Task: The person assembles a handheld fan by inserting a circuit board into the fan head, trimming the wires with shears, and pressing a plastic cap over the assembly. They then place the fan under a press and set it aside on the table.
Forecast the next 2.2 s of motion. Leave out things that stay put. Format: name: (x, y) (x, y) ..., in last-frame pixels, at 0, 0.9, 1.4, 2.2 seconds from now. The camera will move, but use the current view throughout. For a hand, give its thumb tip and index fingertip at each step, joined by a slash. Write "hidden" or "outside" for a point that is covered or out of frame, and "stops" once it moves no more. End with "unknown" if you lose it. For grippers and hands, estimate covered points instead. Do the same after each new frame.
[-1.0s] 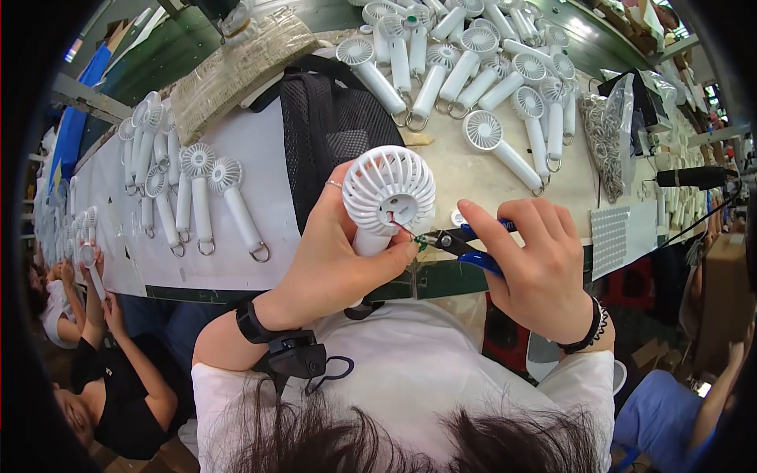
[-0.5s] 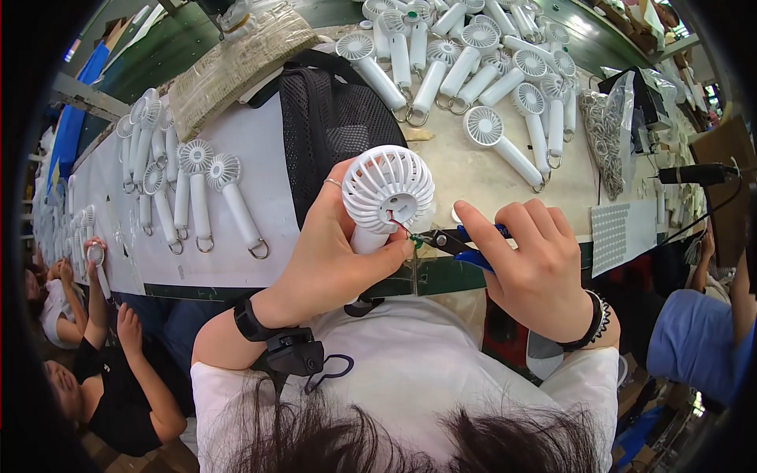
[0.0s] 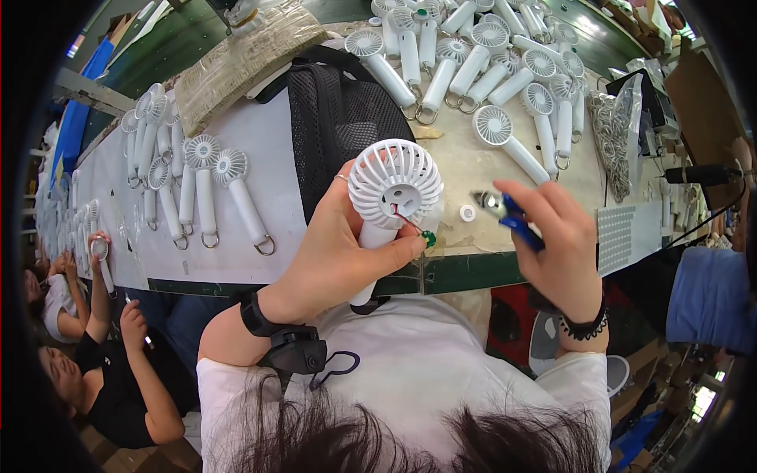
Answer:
white handheld fan: (388, 208) (392, 211) (399, 216) (396, 233)
blue-handled wire shears: (511, 215) (496, 184) stops
small green circuit board: (428, 238) (435, 238) (445, 234) hidden
left hand: (421, 243)/(402, 170) (427, 245)/(414, 185) (431, 255)/(419, 182) (405, 227)/(409, 196)
right hand: (519, 225)/(508, 184) (454, 251)/(449, 223) (454, 236)/(458, 229) (454, 242)/(456, 225)

